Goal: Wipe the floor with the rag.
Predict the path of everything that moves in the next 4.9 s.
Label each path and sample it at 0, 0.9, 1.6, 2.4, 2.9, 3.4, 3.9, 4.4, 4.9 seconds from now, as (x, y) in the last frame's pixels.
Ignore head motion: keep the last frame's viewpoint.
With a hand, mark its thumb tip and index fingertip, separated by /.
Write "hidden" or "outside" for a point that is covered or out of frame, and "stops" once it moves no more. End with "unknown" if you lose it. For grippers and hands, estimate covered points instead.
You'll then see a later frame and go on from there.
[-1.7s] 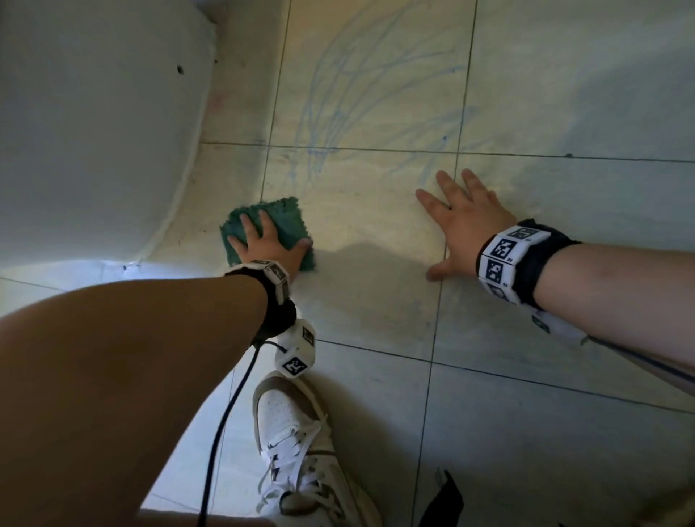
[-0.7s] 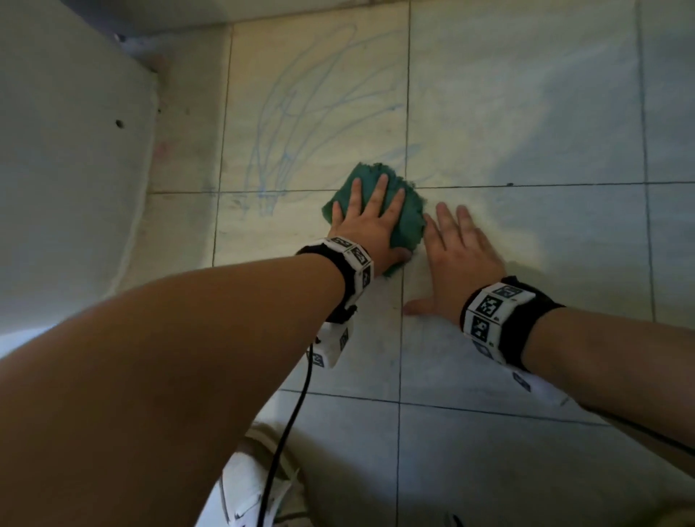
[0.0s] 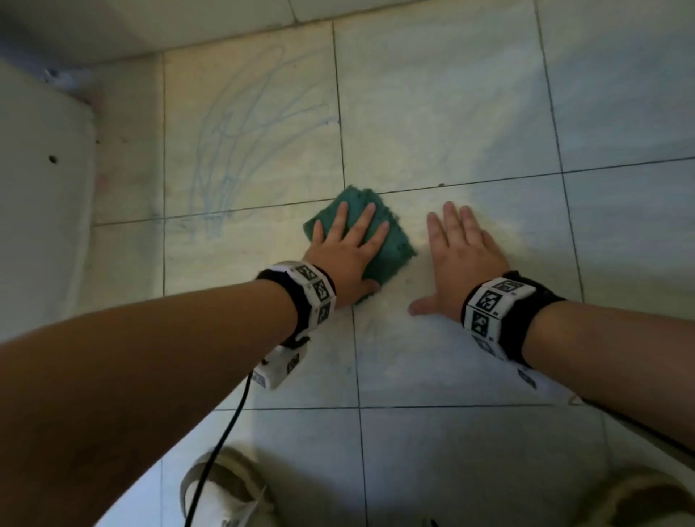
green rag: (358, 241) (236, 254) (198, 231) (201, 214) (241, 165) (270, 180) (215, 155) (316, 145) (279, 111)
left hand: (382, 285)/(388, 220) (280, 268)/(243, 223) (244, 233)/(200, 201) (246, 216)/(202, 184) (287, 182)/(253, 136) (298, 187)/(283, 150) (245, 155)/(217, 124) (340, 160)/(330, 115) (308, 123)/(291, 81)
right hand: (403, 306)/(434, 207) (366, 318)/(355, 229) (308, 299)/(295, 206) (307, 295)/(293, 206) (313, 285)/(297, 198) (329, 242)/(333, 151) (332, 239)/(317, 150) (362, 215)/(367, 115) (364, 212)/(361, 118)

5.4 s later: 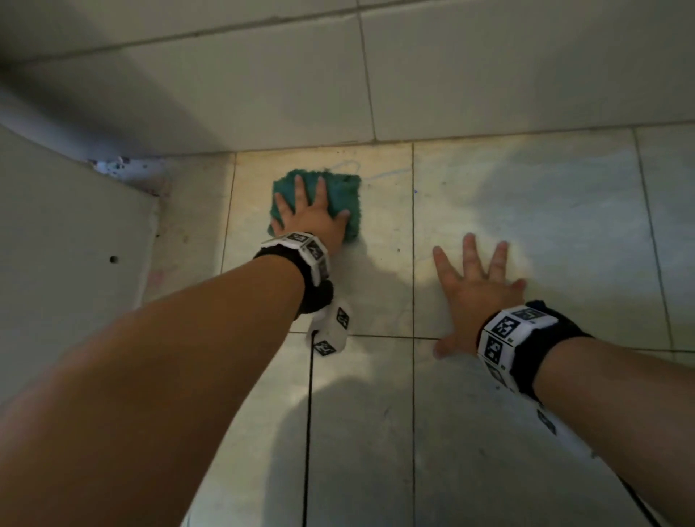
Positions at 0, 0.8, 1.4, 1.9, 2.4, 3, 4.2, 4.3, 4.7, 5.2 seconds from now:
green rag: (315, 208) (414, 196) (417, 211) (495, 215) (410, 312) (344, 376) (414, 345) (409, 344) (471, 313) (487, 347)
left hand: (347, 211)/(321, 178) (442, 214)/(433, 171) (445, 229)/(443, 188) (529, 237)/(531, 194) (437, 336)/(451, 293) (371, 397)/(369, 348) (397, 348)/(382, 284) (383, 374)/(350, 299) (411, 405)/(388, 319) (444, 400)/(432, 310)
right hand: (433, 358)/(438, 249) (433, 358)/(434, 252) (435, 360)/(437, 258) (482, 411)/(479, 298) (483, 413)/(466, 304) (417, 417)/(409, 321) (436, 378)/(427, 318) (402, 380)/(392, 320) (437, 339)/(432, 296) (471, 369)/(459, 311)

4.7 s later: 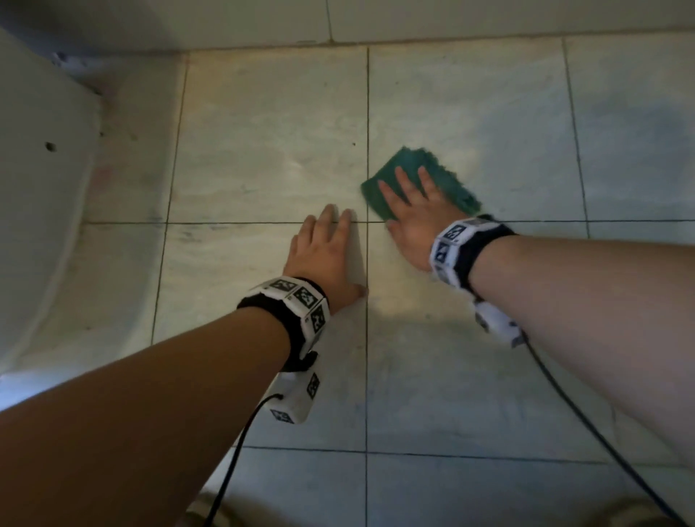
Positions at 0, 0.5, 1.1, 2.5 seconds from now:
green rag: (419, 196) (433, 226) (582, 222) (439, 329)
left hand: (365, 285)/(343, 205) (395, 278)/(385, 199) (395, 279)/(386, 202) (391, 286)/(388, 204)
right hand: (389, 220)/(384, 185) (419, 247)/(409, 196) (552, 225)/(591, 196) (424, 352)/(414, 295)

